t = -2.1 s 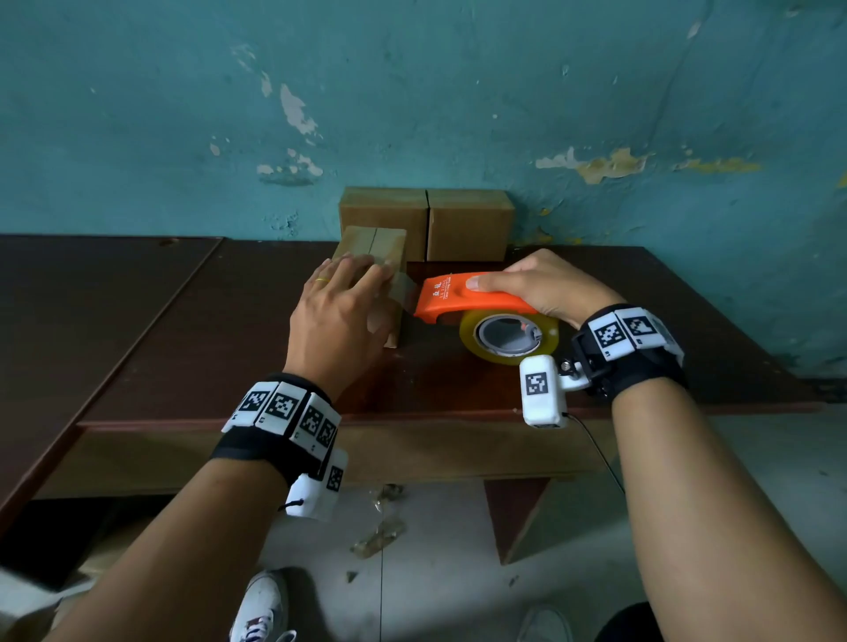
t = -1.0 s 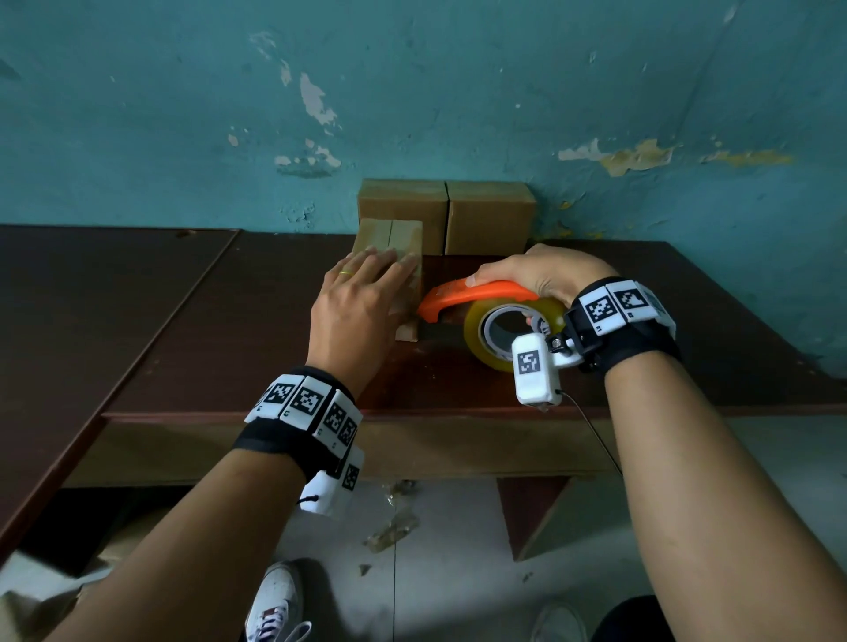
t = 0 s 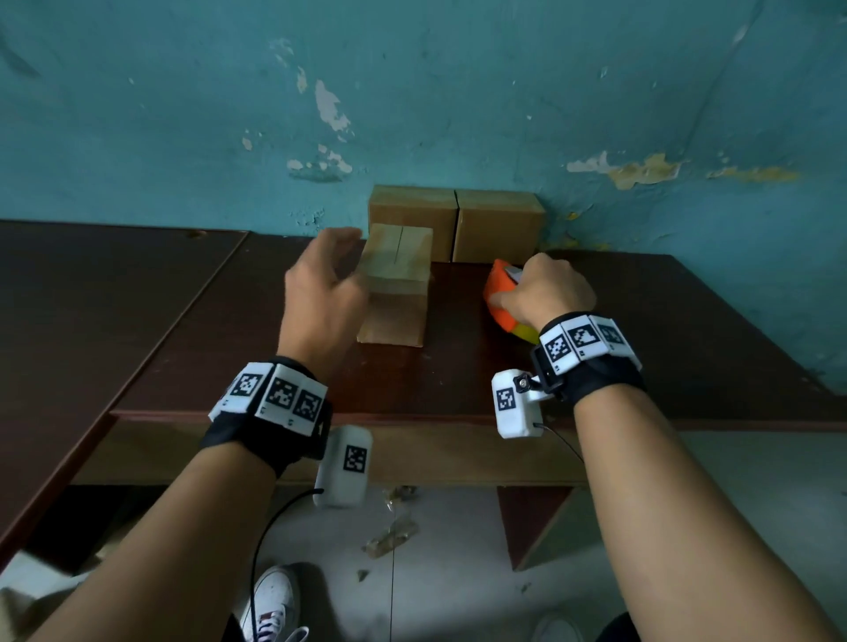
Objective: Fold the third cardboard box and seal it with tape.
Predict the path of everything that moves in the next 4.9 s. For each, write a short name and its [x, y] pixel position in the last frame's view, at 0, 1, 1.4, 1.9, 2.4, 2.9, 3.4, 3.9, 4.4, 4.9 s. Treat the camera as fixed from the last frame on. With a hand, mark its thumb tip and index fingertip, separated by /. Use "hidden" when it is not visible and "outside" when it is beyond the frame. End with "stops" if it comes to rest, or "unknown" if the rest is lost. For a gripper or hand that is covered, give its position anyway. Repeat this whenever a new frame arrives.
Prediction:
orange tape dispenser with tape roll: [513, 302] [550, 308] stops
left hand: [357, 275]/[360, 231] [345, 261]/[348, 278] [348, 286]/[358, 303] [361, 291]/[372, 257] [369, 301]/[371, 258] [374, 304]/[370, 260] [383, 301]/[372, 258] [380, 288]/[370, 255] [381, 289]/[370, 256] [372, 291]/[372, 261]
right hand: [491, 297]/[522, 288] [439, 274]/[433, 280] [445, 284]/[434, 296] [443, 293]/[428, 255] [431, 301]/[425, 256] [430, 302]/[423, 256] [431, 301]/[424, 258] [427, 288]/[423, 255] [428, 289]/[423, 255] [439, 288]/[427, 257]

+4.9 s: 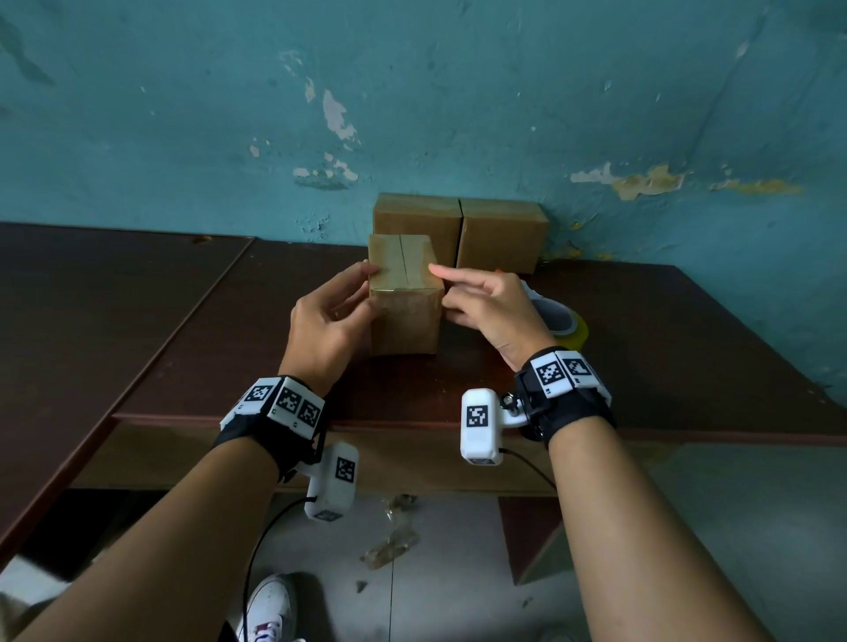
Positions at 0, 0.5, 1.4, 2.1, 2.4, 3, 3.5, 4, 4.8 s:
small brown cardboard box: [404, 294] [403, 294] [404, 293] [405, 294] [404, 295] [406, 294] [404, 293] [404, 304] [420, 307]
left hand: [377, 297]/[377, 267] [399, 281]/[377, 264] [402, 298]/[379, 263] [390, 293]/[371, 267] [383, 289]/[370, 268] [384, 319]/[372, 269] [397, 308]/[375, 263] [373, 296]/[386, 272] [387, 318]/[372, 289]
right hand: [443, 295]/[431, 264] [427, 289]/[429, 267] [425, 304]/[429, 267] [428, 299]/[428, 265] [436, 299]/[432, 269] [443, 316]/[432, 267] [421, 282]/[424, 259] [405, 301]/[430, 265] [466, 290]/[446, 266]

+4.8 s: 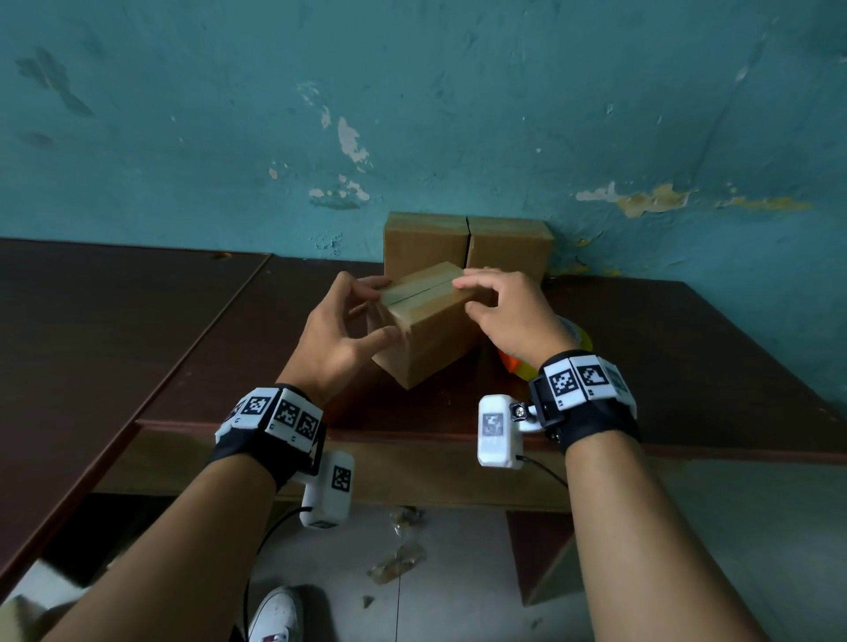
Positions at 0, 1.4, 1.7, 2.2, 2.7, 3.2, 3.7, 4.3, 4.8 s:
orange tape dispenser with tape roll: [556, 339] [520, 323] [533, 298] [500, 261] [481, 277] [493, 275] [492, 277] [494, 279] [516, 280]
left hand: [394, 331]/[380, 304] [427, 331]/[419, 294] [403, 280]/[398, 258] [392, 250]/[412, 251] [406, 271]/[412, 257] [411, 263]/[397, 237] [408, 263]/[383, 238] [395, 263]/[365, 241] [381, 260]/[344, 239]
right hand: [470, 305]/[452, 282] [506, 308]/[533, 319] [549, 252]/[555, 299] [484, 251]/[526, 269] [463, 276]/[505, 278] [474, 272]/[514, 274] [474, 276]/[513, 278] [474, 277]/[516, 282] [494, 278]/[533, 282]

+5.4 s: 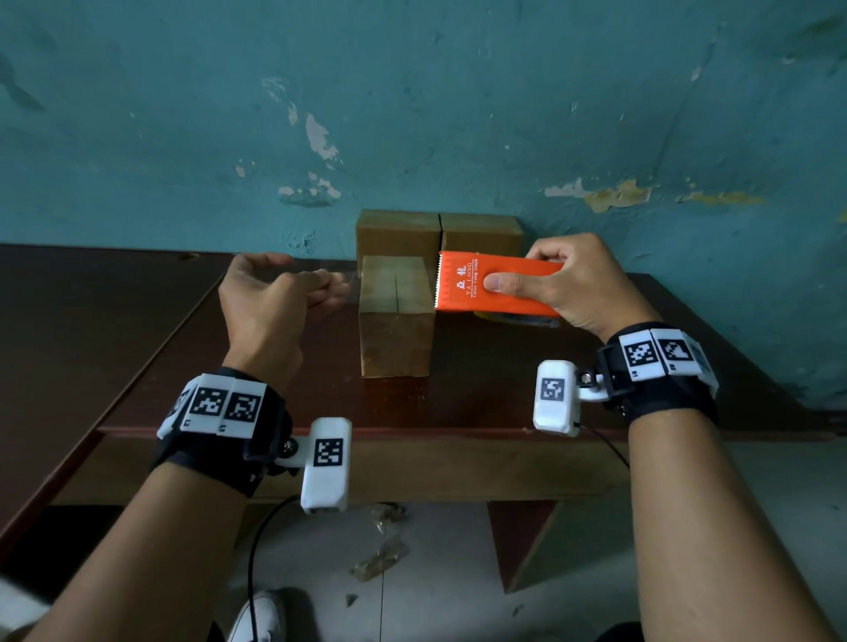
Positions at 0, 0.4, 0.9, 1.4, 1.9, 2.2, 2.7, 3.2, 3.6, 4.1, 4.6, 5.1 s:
small brown cardboard box: [396, 316] [396, 316] [396, 316] [396, 316] [396, 316] [396, 316] [396, 316] [396, 316] [395, 309] [370, 303] stops
orange tape dispenser with tape roll: [503, 286] [515, 295] [523, 307] [511, 325] [508, 327] [505, 329] [503, 329] [504, 330] [495, 329] [468, 330] [488, 330] [490, 334]
left hand: [321, 278]/[284, 257] [311, 286]/[304, 284] [325, 290]/[298, 284] [331, 303]/[304, 298] [345, 312]/[316, 308] [349, 311]/[323, 306] [354, 327]/[339, 318] [358, 332]/[338, 299] [420, 359]/[412, 305] [388, 334]/[377, 310] [391, 335]/[376, 308] [382, 331]/[374, 305]
right hand: [489, 279]/[523, 286] [499, 272]/[526, 288] [503, 274]/[522, 297] [490, 295]/[507, 318] [487, 301]/[497, 320] [487, 300]/[494, 318] [480, 300]/[493, 321] [483, 300]/[494, 321] [470, 300]/[489, 323] [441, 294]/[468, 325] [473, 297]/[482, 321] [458, 306]/[492, 327]

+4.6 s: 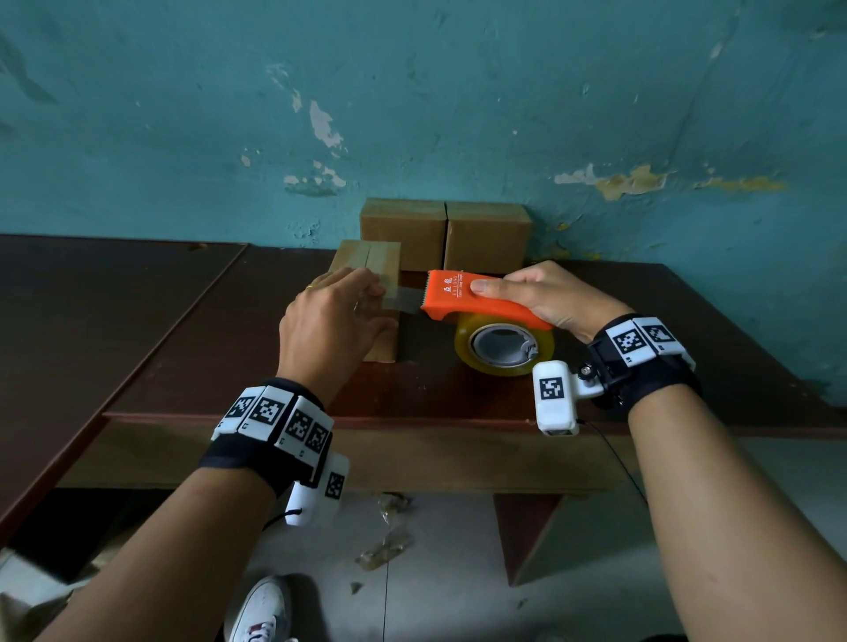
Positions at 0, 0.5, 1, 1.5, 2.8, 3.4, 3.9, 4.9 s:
orange tape dispenser with tape roll: [490, 319] [492, 323] [468, 329] [464, 343] [476, 321] [518, 317] stops
left hand: [391, 324]/[376, 296] [383, 320]/[375, 293] [379, 321]/[374, 294] [377, 315]/[373, 290] [310, 279]/[332, 258] [342, 312]/[347, 270] [356, 318]/[346, 276] [358, 300]/[348, 282]
right hand: [475, 285]/[485, 311] [459, 294]/[495, 317] [427, 298]/[469, 312] [417, 311]/[469, 314] [461, 289]/[464, 261] [418, 306]/[401, 271] [416, 309]/[405, 272] [408, 303]/[406, 275]

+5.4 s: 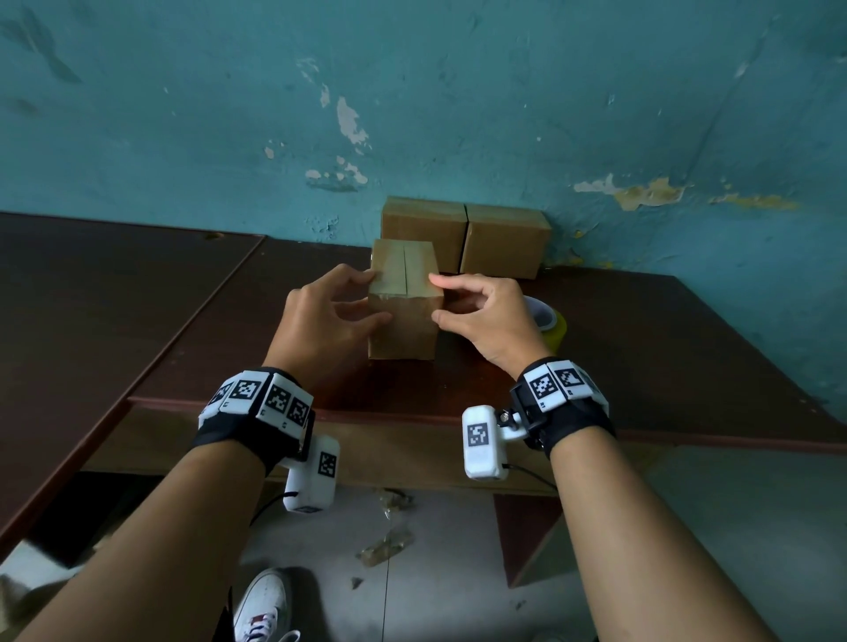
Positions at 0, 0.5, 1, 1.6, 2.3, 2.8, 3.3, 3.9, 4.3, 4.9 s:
small brown cardboard box: [404, 299] [403, 300] [404, 300] [404, 299] [403, 299] [403, 298] [406, 302] [402, 299] [397, 296] [347, 260]
left hand: [387, 317]/[376, 280] [369, 308]/[377, 283] [405, 284]/[376, 286] [392, 307]/[374, 286] [402, 299]/[374, 288] [415, 297]/[374, 290] [394, 285]/[390, 290] [355, 291]/[353, 257] [358, 293]/[348, 259] [302, 254]/[299, 228]
right hand: [433, 314]/[431, 276] [431, 312]/[430, 281] [425, 289]/[431, 281] [428, 308]/[433, 279] [420, 300]/[430, 279] [418, 297]/[430, 275] [410, 293]/[431, 267] [447, 292]/[442, 258] [452, 288]/[444, 256] [396, 258]/[391, 229]

